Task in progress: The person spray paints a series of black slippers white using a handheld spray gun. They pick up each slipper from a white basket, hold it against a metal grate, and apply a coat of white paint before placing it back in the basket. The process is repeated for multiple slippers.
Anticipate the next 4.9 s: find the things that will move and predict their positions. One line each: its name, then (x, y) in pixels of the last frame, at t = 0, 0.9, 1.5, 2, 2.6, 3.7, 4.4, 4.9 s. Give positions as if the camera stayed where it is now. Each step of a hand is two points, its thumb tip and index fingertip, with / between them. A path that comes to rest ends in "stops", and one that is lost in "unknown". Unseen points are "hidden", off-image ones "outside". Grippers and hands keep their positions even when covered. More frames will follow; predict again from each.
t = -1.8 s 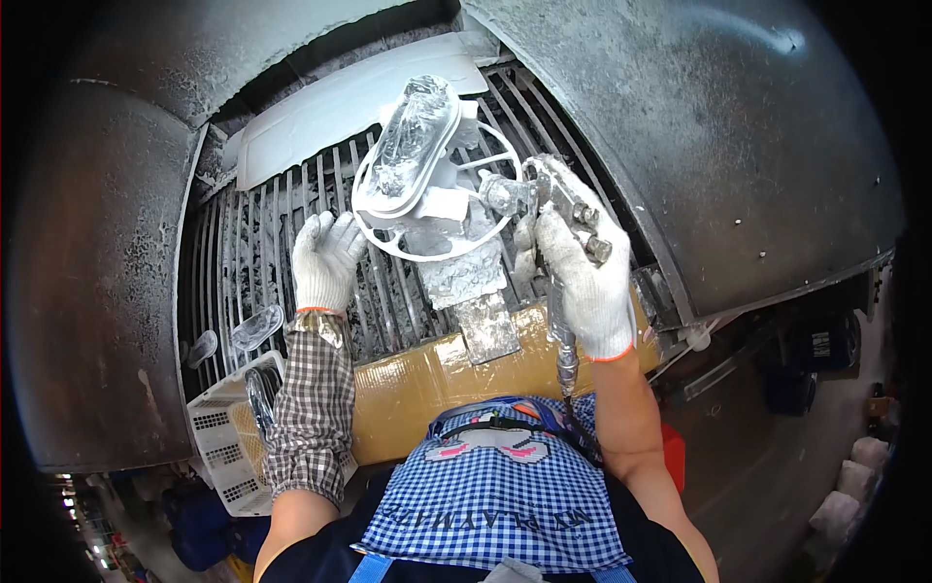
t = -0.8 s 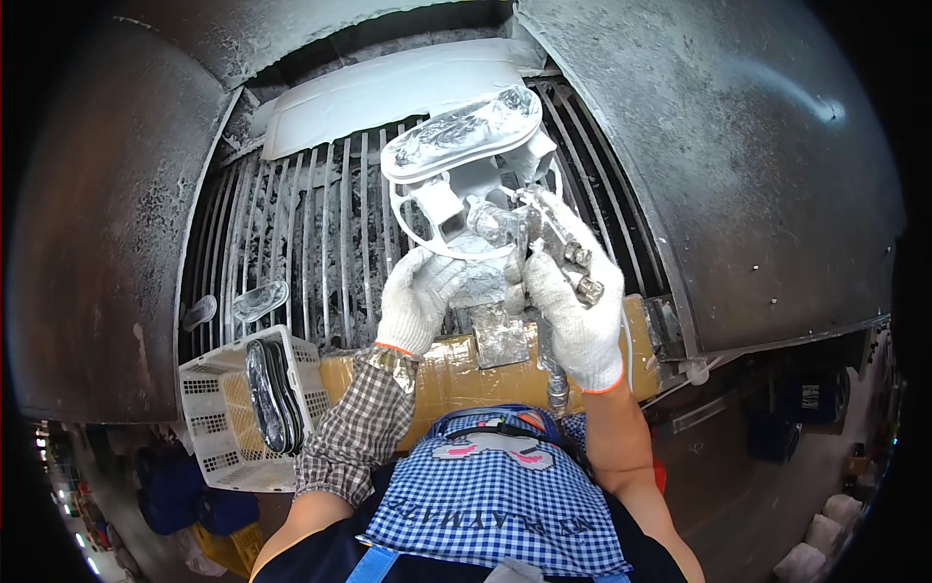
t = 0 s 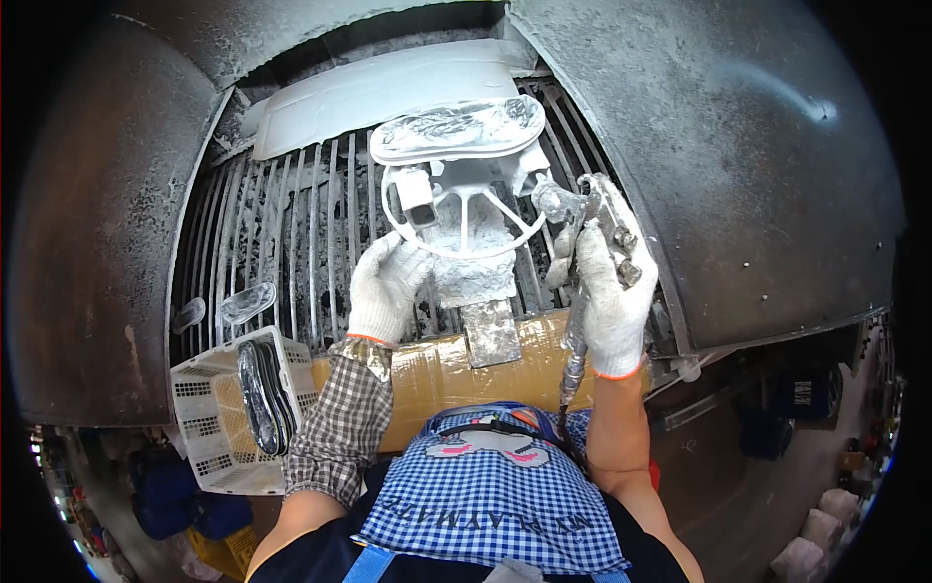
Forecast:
metal spray gun: (585, 216) (622, 281) (603, 305) (572, 307) (565, 311) (552, 322) (519, 351) (508, 358)
film-masked slipper sole: (457, 130) (457, 130) (354, 166) (356, 302) (311, 286) stops
film-masked slipper sole: (261, 395) (261, 395) (261, 395) (261, 395) (261, 395) (253, 396) (396, 340) (476, 329)
left hand: (376, 240)/(404, 231) (463, 174)/(471, 164) (379, 172)/(376, 161) (361, 302)/(366, 294) (377, 301)/(375, 296) (270, 425)/(239, 425) (356, 371)/(367, 352) (426, 345)/(444, 332)
right hand: (583, 232)/(592, 187) (617, 290)/(625, 255) (605, 308)/(607, 274) (573, 312)/(579, 279) (566, 316)/(572, 286) (551, 328)/(553, 295) (508, 374)/(517, 321) (496, 378)/(507, 316)

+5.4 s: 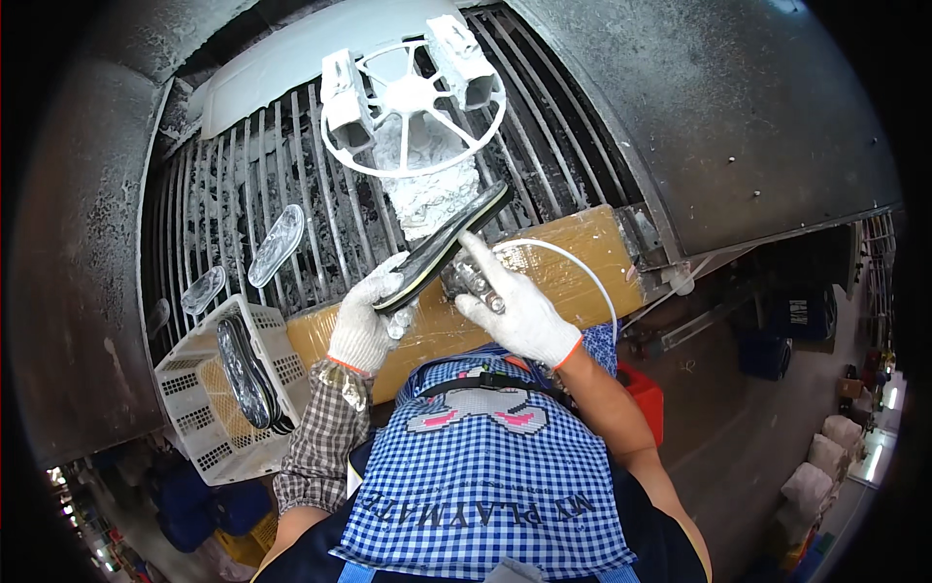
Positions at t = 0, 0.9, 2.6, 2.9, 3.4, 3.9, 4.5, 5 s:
metal spray gun: (475, 277) (570, 251) (566, 198) (474, 138) (462, 110) (504, 101) (528, 90) (534, 97)
film-masked slipper sole: (443, 246) (369, 57) (396, 55) stops
left hand: (393, 274)/(411, 256) (304, 89)/(284, 56) (341, 176)/(343, 166) (386, 181)/(401, 165) (406, 177)/(424, 165) stops
right hand: (464, 303)/(468, 230) (560, 262)/(569, 234) (560, 217)/(564, 175) (472, 169)/(471, 102) (470, 130)/(469, 76) (499, 122)/(505, 76) (520, 101)/(531, 62) (532, 110)/(542, 69)

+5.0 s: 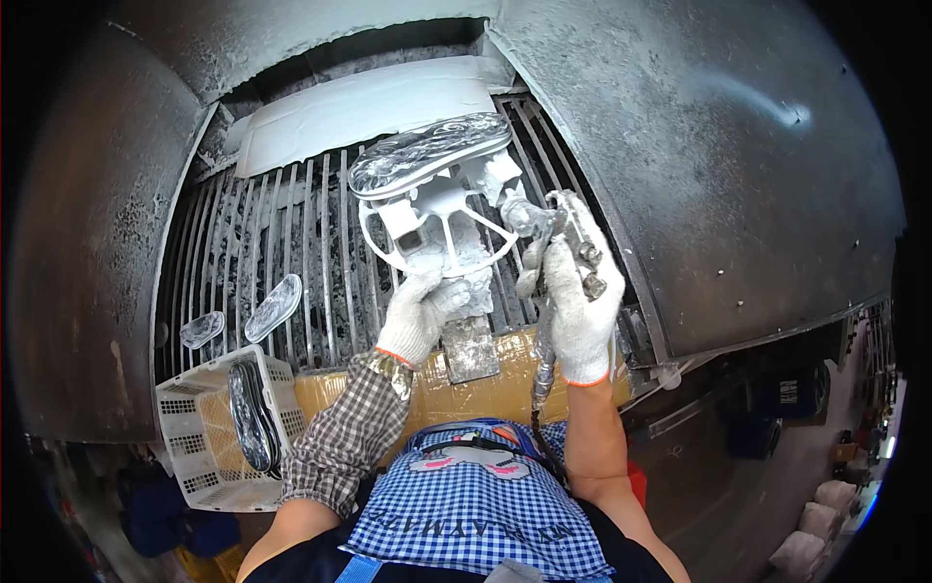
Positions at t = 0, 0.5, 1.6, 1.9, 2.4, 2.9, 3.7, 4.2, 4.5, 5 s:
metal spray gun: (555, 230) (597, 217) (608, 273) (591, 275) (553, 259) (581, 234) (560, 238) (588, 237) (602, 240) (586, 278)
left hand: (433, 271)/(446, 259) (407, 276)/(422, 261) (409, 276)/(428, 261) (379, 270)/(400, 257) (342, 250)/(360, 244) (331, 235)/(349, 232) (388, 275)/(409, 259) (361, 268)/(385, 255) (347, 257)/(368, 249) (392, 276)/(401, 272)
right hand: (552, 245)/(564, 202) (590, 228)/(602, 191) (611, 285)/(612, 239) (598, 289)/(601, 242) (547, 283)/(550, 230) (574, 246)/(583, 206) (552, 255)/(563, 210) (587, 246)/(592, 209) (601, 249)/(608, 211) (587, 297)/(595, 247)

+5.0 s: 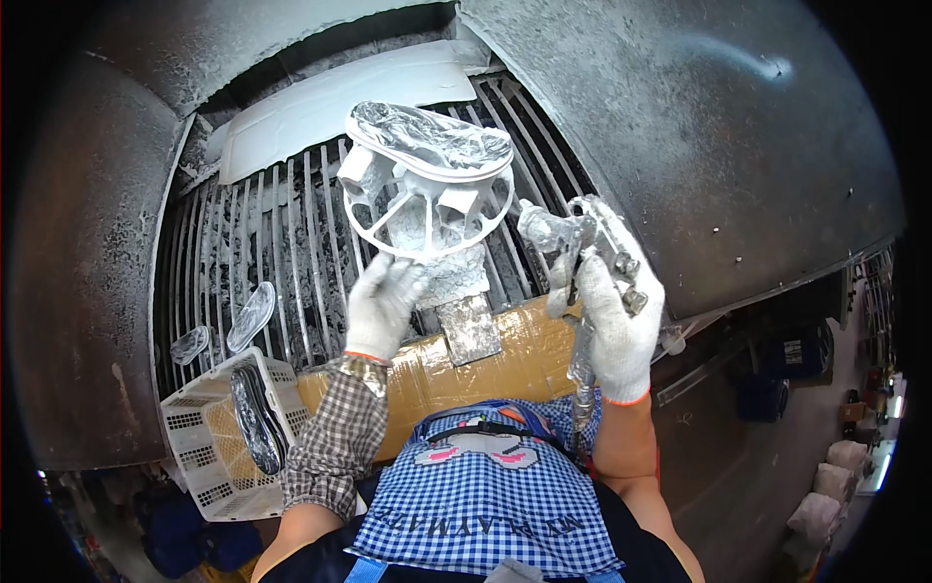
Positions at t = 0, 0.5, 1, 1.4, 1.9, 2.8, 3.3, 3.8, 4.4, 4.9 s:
metal spray gun: (580, 240) (613, 228) (577, 243) (527, 228) (580, 178) (544, 255) (564, 330) (553, 333) (543, 329) (530, 327)
film-masked slipper sole: (430, 140) (430, 140) (430, 140) (430, 140) (430, 140) (430, 140) (399, 133) (275, 204) (321, 304) (290, 290)
left hand: (383, 261)/(392, 257) (389, 262)/(410, 245) (344, 253)/(363, 239) (360, 263)/(374, 254) (379, 265)/(400, 246) (386, 263)/(399, 247) (420, 137)/(433, 136) (302, 191)/(308, 177) (327, 300)/(335, 293) (364, 319)/(356, 310)
right hand: (583, 260)/(586, 209) (615, 237)/(616, 194) (582, 261)/(583, 208) (524, 247)/(522, 197) (577, 187)/(583, 149) (542, 276)/(546, 227) (550, 352)/(567, 304) (543, 347)/(544, 336) (537, 344)/(538, 336) (524, 344)/(525, 328)

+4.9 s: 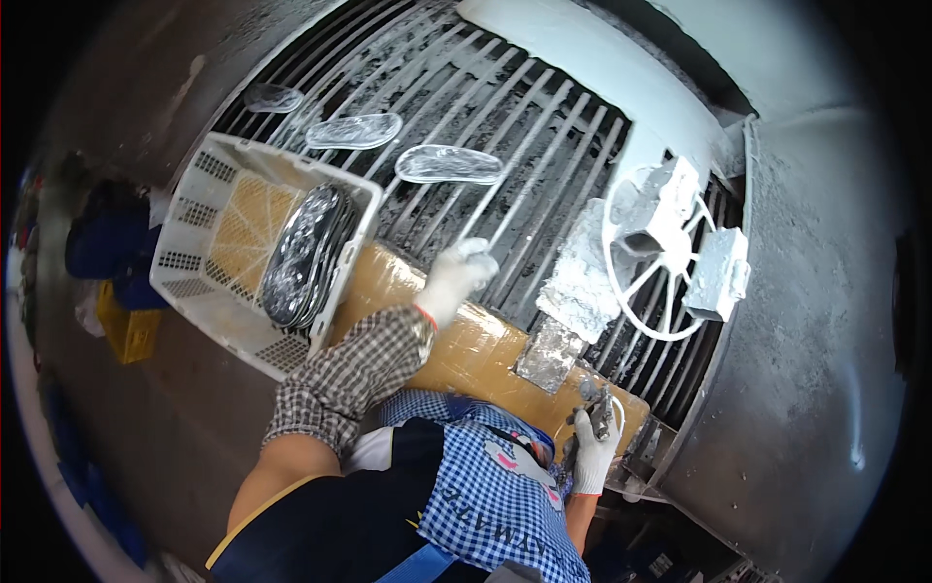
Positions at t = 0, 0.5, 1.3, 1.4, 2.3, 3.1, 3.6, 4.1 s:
film-masked slipper sole: (301, 255) (301, 255) (302, 243) (289, 230) (594, 367) (604, 369) (605, 370) (617, 374)
left hand: (495, 267)/(487, 246) (317, 294)/(260, 247) (266, 272)/(267, 245) (252, 262)/(247, 223) (555, 342)/(566, 342) (562, 351)/(575, 335) (558, 348)/(574, 329) (566, 345)/(581, 332)
right hand: (583, 414)/(591, 402) (576, 409)/(589, 388) (590, 412)/(616, 382) (595, 414)/(626, 386) (574, 422)/(619, 381) (593, 415)/(640, 376) (578, 415)/(624, 373) (564, 421)/(611, 377)

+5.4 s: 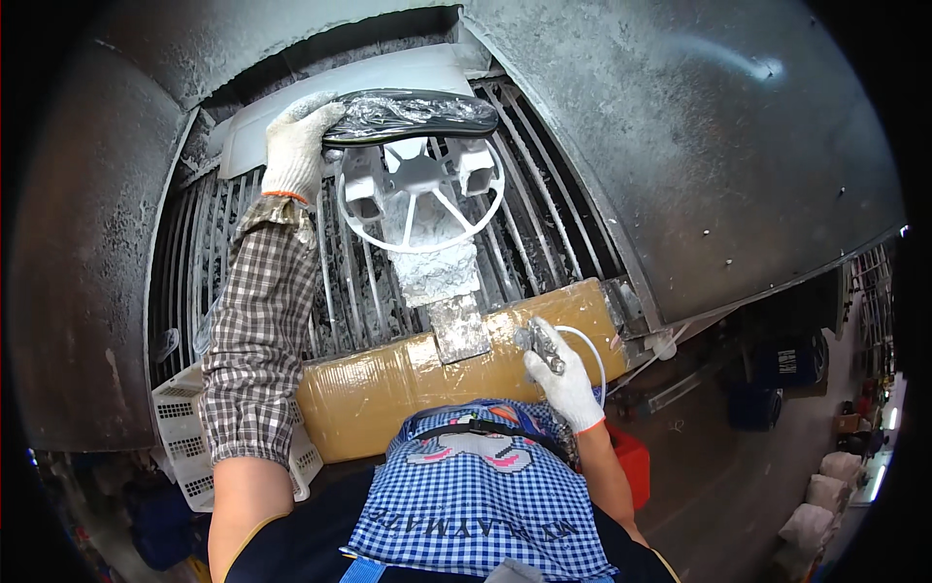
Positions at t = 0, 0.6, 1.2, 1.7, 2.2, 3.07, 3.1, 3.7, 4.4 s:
metal spray gun: (540, 344) (539, 343) (539, 319) (446, 215) (457, 199) (495, 200) (498, 197) (564, 186) (591, 187)
left hand: (338, 108)/(335, 95) (344, 130)/(337, 119) (299, 157)/(276, 155) (399, 248)/(411, 237) (411, 251)/(424, 238) (411, 250)/(420, 240) (410, 250)/(419, 240) (408, 251)/(420, 239) (371, 248)/(386, 240)
right hand: (529, 356)/(536, 321) (528, 356)/(534, 319) (529, 332)/(537, 295) (438, 245)/(447, 177) (458, 221)/(465, 167) (494, 218)/(505, 172) (495, 217)/(505, 172) (547, 201)/(569, 163) (584, 196)/(595, 162)

